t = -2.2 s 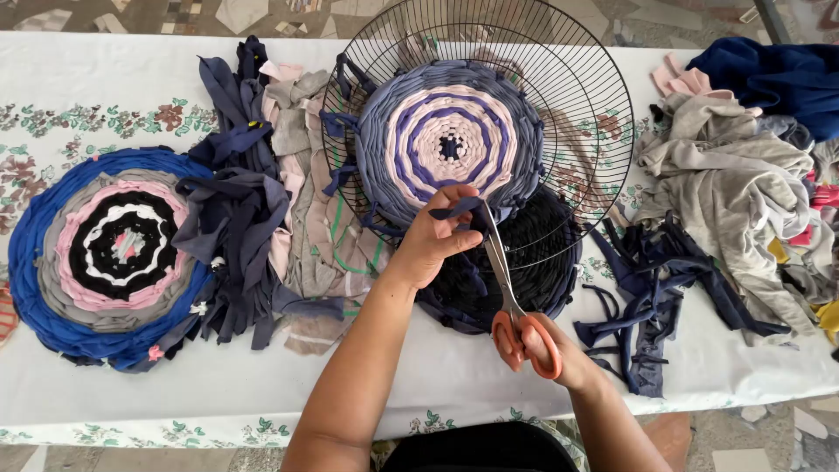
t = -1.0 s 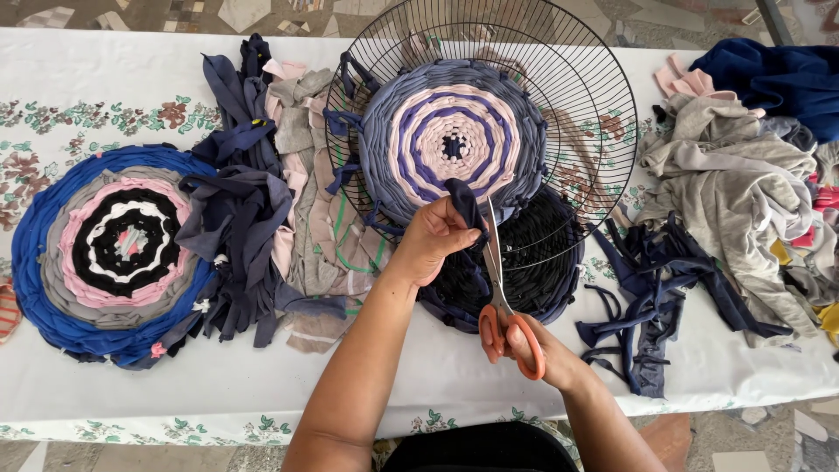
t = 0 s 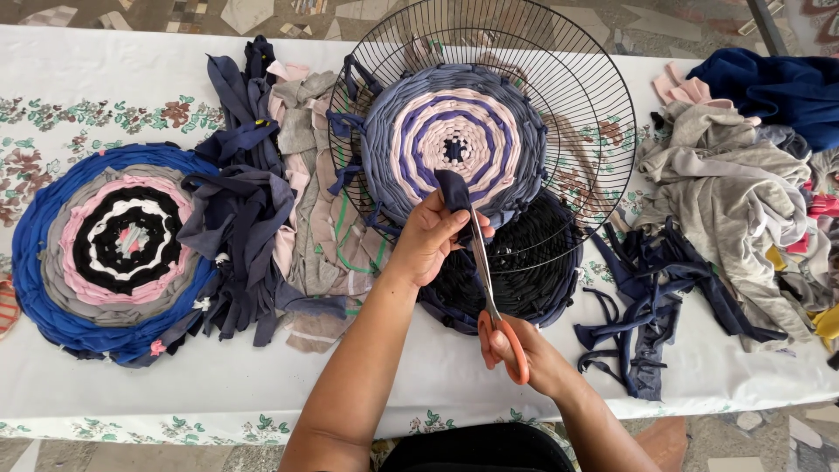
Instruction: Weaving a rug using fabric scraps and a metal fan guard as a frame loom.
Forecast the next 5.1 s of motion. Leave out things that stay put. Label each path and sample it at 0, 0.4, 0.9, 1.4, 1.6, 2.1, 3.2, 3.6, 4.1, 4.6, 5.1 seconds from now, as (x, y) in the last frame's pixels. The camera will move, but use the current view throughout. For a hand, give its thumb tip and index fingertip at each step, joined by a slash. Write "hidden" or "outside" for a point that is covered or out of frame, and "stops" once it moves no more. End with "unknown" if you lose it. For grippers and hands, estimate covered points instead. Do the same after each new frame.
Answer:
orange-handled scissors: (492, 307) (496, 294) (495, 282) (503, 274) (579, 254) (620, 271) (620, 261) stops
navy fabric strip: (455, 194) (476, 206) (476, 213) (470, 236) (476, 240) (470, 254) (489, 226) (467, 213) (457, 210) (473, 228) (469, 230)
left hand: (464, 213)/(466, 202) (475, 230)/(467, 224) (483, 242)/(482, 233) (487, 252)/(476, 248) (474, 231)/(470, 224) (465, 246)/(476, 238) (488, 234)/(493, 219) (463, 202)/(460, 198) (451, 186)/(443, 184) (468, 241)/(471, 212) (460, 242)/(471, 206)
right hand: (492, 330)/(492, 352) (498, 324)/(491, 340) (500, 313)/(488, 328) (509, 308)/(495, 323) (559, 274)/(554, 274) (627, 282)/(647, 288) (497, 226)/(502, 222) (477, 244)/(482, 227) (476, 243)/(476, 231) (484, 244)/(484, 232) (475, 252)/(482, 237)

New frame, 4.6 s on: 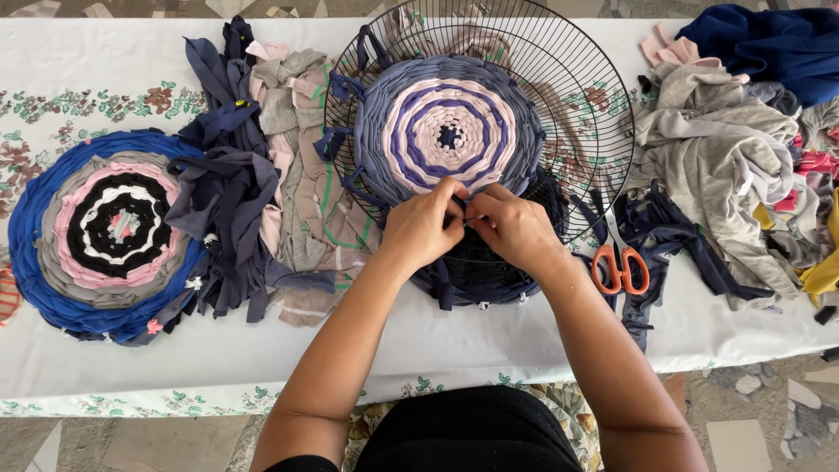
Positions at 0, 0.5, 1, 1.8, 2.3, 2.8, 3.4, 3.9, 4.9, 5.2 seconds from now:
navy fabric strip: (464, 210) (460, 211) (460, 214) (462, 218) (474, 201) (462, 203) (452, 209) (445, 248) (486, 234) (508, 228)
left hand: (459, 223)/(461, 193) (452, 224)/(461, 187) (451, 223)/(457, 175) (445, 225)/(446, 211) (456, 220)/(447, 200) (451, 211)/(444, 206) (444, 215)/(442, 199) (440, 191)/(425, 192) (495, 203)/(496, 207) (493, 209)/(487, 212)
right hand: (476, 225)/(475, 213) (467, 235)/(473, 219) (467, 229)/(477, 224) (495, 270)/(514, 260) (505, 180)/(488, 196) (469, 211)/(483, 219) (463, 227)/(452, 211) (474, 266)/(480, 255) (487, 249)/(499, 236) (485, 231)/(493, 229)

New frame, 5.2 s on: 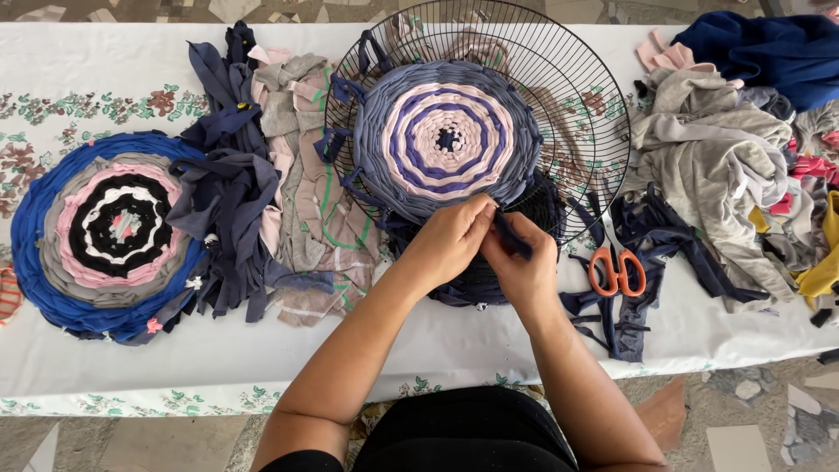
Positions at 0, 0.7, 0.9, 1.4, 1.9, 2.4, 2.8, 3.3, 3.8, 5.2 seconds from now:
navy fabric strip: (507, 231) (496, 207) (476, 197) (471, 209) (482, 219) (456, 236) (458, 236) (458, 230) (452, 217) (456, 231)
left hand: (492, 212)/(486, 215) (483, 215)/(473, 220) (482, 211)/(470, 209) (472, 188)/(459, 187) (471, 174)/(457, 175) (457, 154)/(447, 151) (438, 147)/(439, 133) (453, 175)/(473, 169) (439, 196)/(440, 195) (455, 215)/(460, 194)
right hand: (485, 234)/(493, 232) (518, 199)/(512, 204) (479, 202)/(476, 202) (478, 220)/(477, 229) (502, 243)/(505, 234) (467, 336)/(475, 331) (461, 357)/(467, 355) (467, 269)/(492, 261) (452, 236)/(465, 239) (437, 252)/(448, 239)

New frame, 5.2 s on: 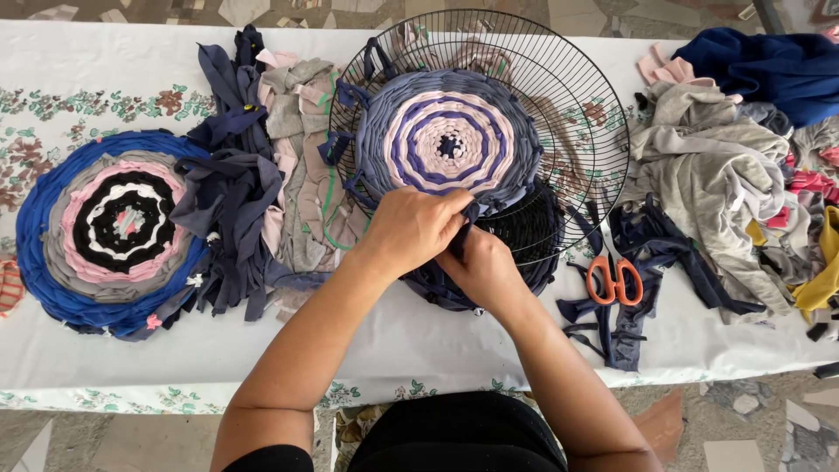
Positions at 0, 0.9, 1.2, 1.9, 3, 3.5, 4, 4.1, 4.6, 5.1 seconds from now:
orange-handled scissors: (610, 248) (610, 248) (610, 248) (610, 248) (610, 248) (610, 248) (634, 265) (660, 269) (550, 264) (494, 230)
navy fabric strip: (461, 233) (454, 215) (451, 226) (453, 224) (457, 225) (456, 214) (466, 243) (466, 243) (460, 230) (462, 235)
left hand: (461, 216)/(467, 196) (440, 232)/(455, 223) (452, 223)/(454, 230) (454, 212)/(458, 218) (442, 136)/(457, 147) (430, 170)/(431, 177) (445, 210)/(466, 174) (433, 205)/(446, 192) (454, 194)/(446, 193) (470, 202)/(462, 200)
right hand: (441, 253)/(452, 241) (463, 197)/(470, 188) (442, 246)/(471, 231) (471, 255)/(479, 251) (437, 347)/(449, 347) (561, 264)/(571, 266) (623, 278)/(644, 292) (650, 288)/(675, 299) (552, 320)/(594, 268) (503, 272)/(536, 237)

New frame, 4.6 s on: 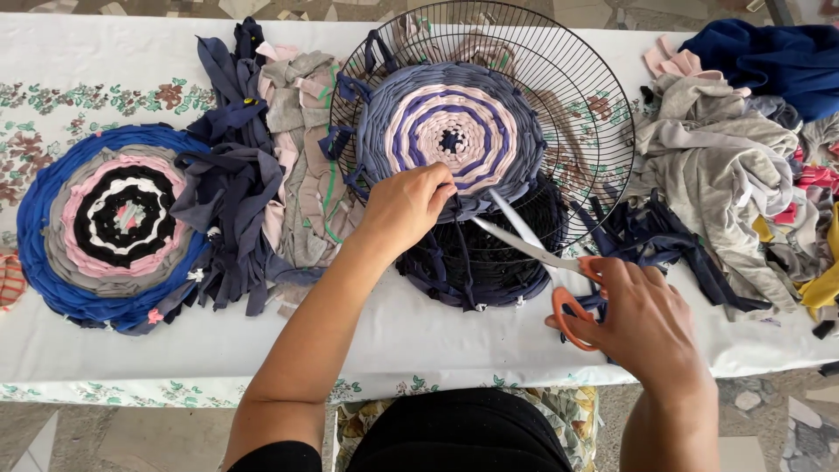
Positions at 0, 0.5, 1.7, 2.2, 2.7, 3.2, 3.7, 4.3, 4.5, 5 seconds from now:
orange-handled scissors: (551, 261) (493, 226) (545, 239) (495, 230) (487, 233) (654, 189) (622, 205) (509, 218) (501, 177) (493, 183)
navy fabric strip: (459, 226) (460, 231) (448, 205) (455, 201) (452, 202) hidden hidden hidden hidden hidden
left hand: (453, 189)/(444, 188) (469, 197)/(460, 196) (440, 202)/(435, 200) (457, 191)/(452, 182) (452, 191)/(447, 184) (534, 388)/(540, 402) (575, 336)/(589, 324) (429, 263)/(424, 255) stops
right hand: (552, 317)/(595, 265) (502, 269)/(536, 233) (554, 275)/(589, 243) (503, 267)/(535, 234) (500, 270)/(527, 242) (636, 216)/(665, 224) (616, 245)/(645, 234) (522, 251)/(544, 229) (515, 205)/(531, 189) (447, 268)/(442, 255)

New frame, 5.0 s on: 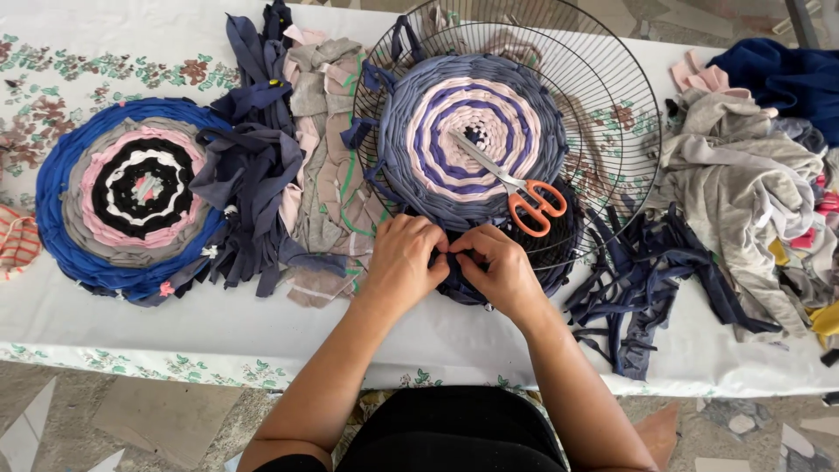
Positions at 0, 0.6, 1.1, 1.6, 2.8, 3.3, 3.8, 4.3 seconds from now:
wire fan guard with woven rug: (496, 128) (494, 125) (501, 126) (495, 125) (521, 138) (527, 156) (544, 147) (544, 150)
navy fabric strip: (450, 260) (452, 261) (455, 253) (454, 250) (495, 269) (492, 281) (499, 262) (495, 267)
black round woven rug: (527, 246) (527, 246) (527, 246) (527, 246) (558, 245) hidden hidden hidden
left hand: (439, 260)/(437, 249) (439, 265)/(438, 257) (444, 259)/(441, 254) (437, 262)/(437, 257) (479, 257)/(492, 252) (480, 271)/(488, 269) (489, 276)/(488, 268) (485, 280)/(487, 269)
right hand: (460, 262)/(457, 249) (457, 260)/(457, 251) (459, 258)/(459, 251) (461, 266)/(463, 250) (458, 328)/(471, 281) (466, 370)/(473, 304) (515, 275)/(512, 263) (504, 287)/(503, 272)

